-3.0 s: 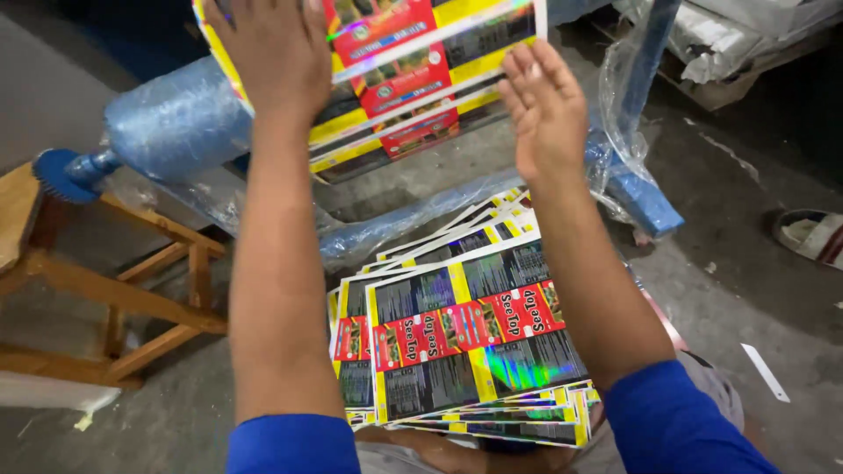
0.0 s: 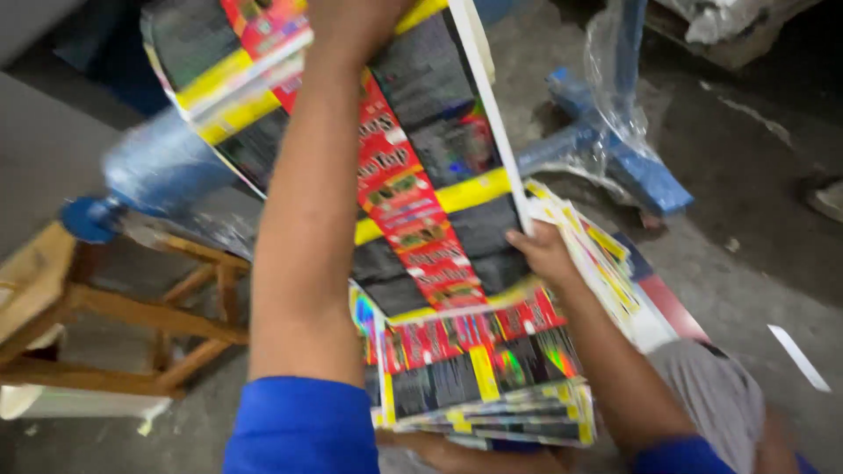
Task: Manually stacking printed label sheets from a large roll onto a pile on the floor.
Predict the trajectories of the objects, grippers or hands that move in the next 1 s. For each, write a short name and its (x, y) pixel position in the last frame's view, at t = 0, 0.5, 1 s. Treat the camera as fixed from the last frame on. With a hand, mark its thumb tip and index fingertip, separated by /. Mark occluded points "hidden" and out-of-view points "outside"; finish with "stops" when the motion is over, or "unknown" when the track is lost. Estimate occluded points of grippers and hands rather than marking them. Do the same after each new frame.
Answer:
red, black and yellow label sheet: (393, 165) (466, 333) (413, 368)
right hand: (500, 236)/(498, 235) (512, 269)/(508, 254) (441, 78)/(430, 67)

